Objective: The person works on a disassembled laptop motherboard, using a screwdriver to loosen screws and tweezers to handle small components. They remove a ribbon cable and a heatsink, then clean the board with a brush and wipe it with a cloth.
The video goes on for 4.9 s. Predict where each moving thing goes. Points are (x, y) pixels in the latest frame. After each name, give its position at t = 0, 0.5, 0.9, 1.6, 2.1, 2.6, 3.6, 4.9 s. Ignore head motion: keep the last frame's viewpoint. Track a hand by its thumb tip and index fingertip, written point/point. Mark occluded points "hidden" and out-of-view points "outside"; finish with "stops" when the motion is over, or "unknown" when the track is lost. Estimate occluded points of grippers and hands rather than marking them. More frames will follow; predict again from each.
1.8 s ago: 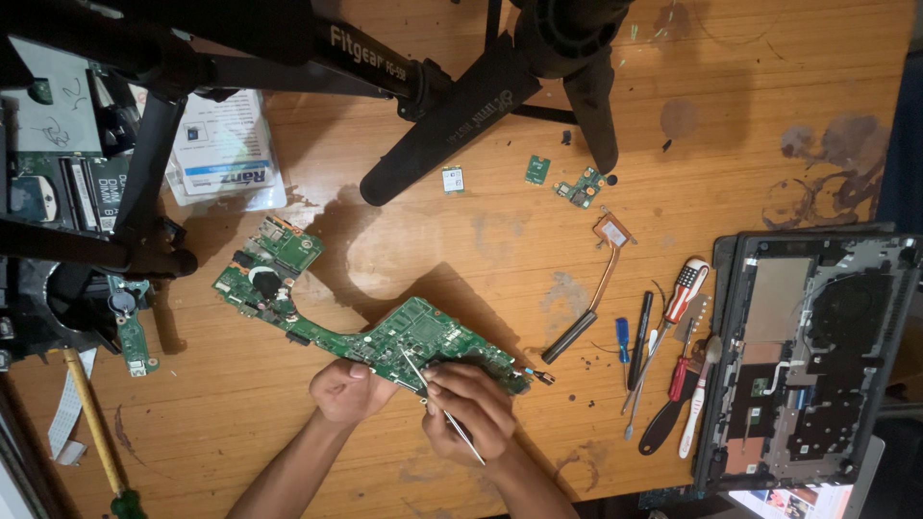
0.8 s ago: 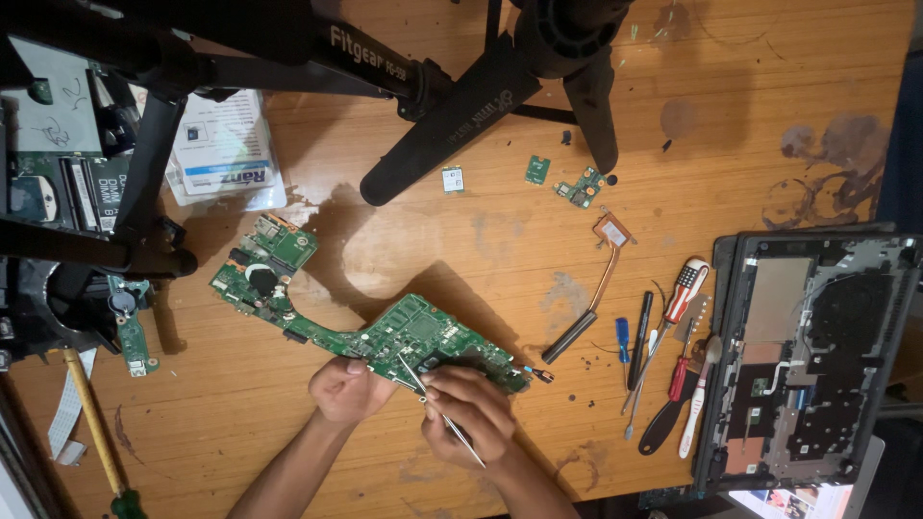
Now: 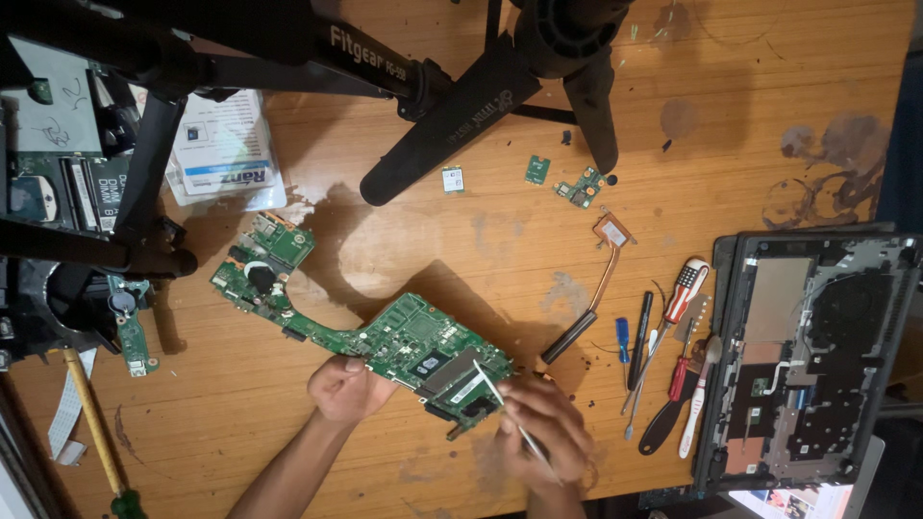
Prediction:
metal tweezers: (518, 422) (515, 409) (495, 408) (495, 410) (488, 407) (495, 408) stops
right hand: (504, 411)/(507, 408) (499, 390)/(505, 387) (482, 384)/(483, 385) stops

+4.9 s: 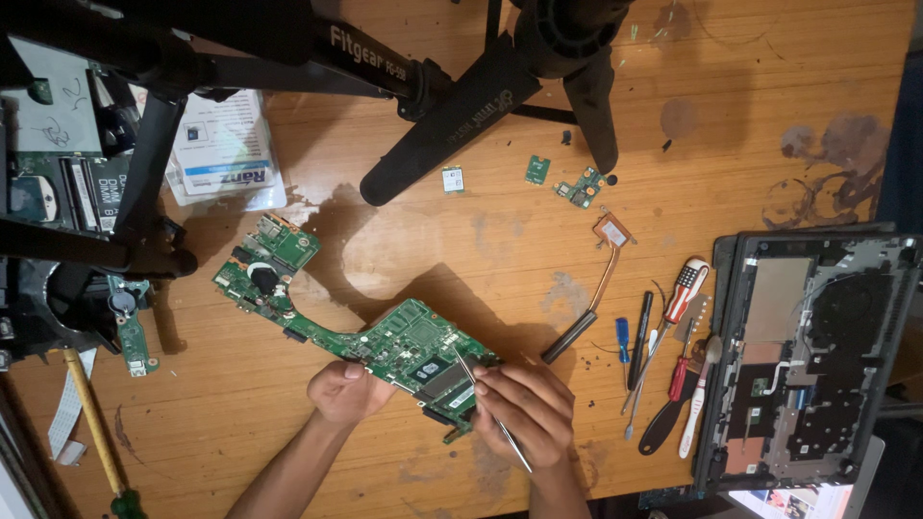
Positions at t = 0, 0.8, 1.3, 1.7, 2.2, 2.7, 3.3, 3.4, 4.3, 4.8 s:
metal tweezers: (493, 412) (498, 410) (494, 409) (492, 409) (490, 421) (486, 429) (476, 413) (473, 411) (362, 388) (361, 382)
left hand: (354, 369)/(409, 311) (354, 371)/(410, 315) (354, 370)/(407, 313) (354, 372)/(408, 315) (356, 377)/(408, 317) (359, 387)/(413, 311) (370, 384)/(406, 307) (370, 376)/(408, 307) (358, 356)/(409, 314) (359, 355)/(411, 315)
right hand: (477, 387)/(478, 388) (480, 383)/(481, 383) (475, 385)/(478, 385) (474, 385)/(476, 384) (477, 399)/(479, 396) (476, 420)/(490, 408) (458, 408)/(476, 395) (456, 409)/(473, 396) (349, 387)/(348, 373) (349, 386)/(348, 369)

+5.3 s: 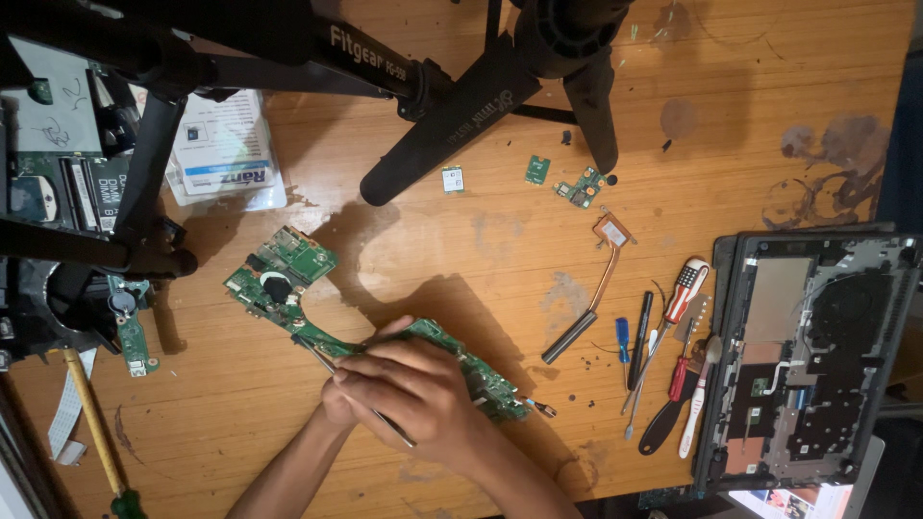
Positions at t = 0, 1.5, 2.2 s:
metal tweezers: (361, 394) (398, 428) (403, 431)
left hand: (353, 364)/(409, 324) (288, 338)/(411, 309) (287, 344)/(405, 309)
right hand: (348, 394)/(344, 379) (387, 414)/(399, 412) (391, 418)/(402, 416)

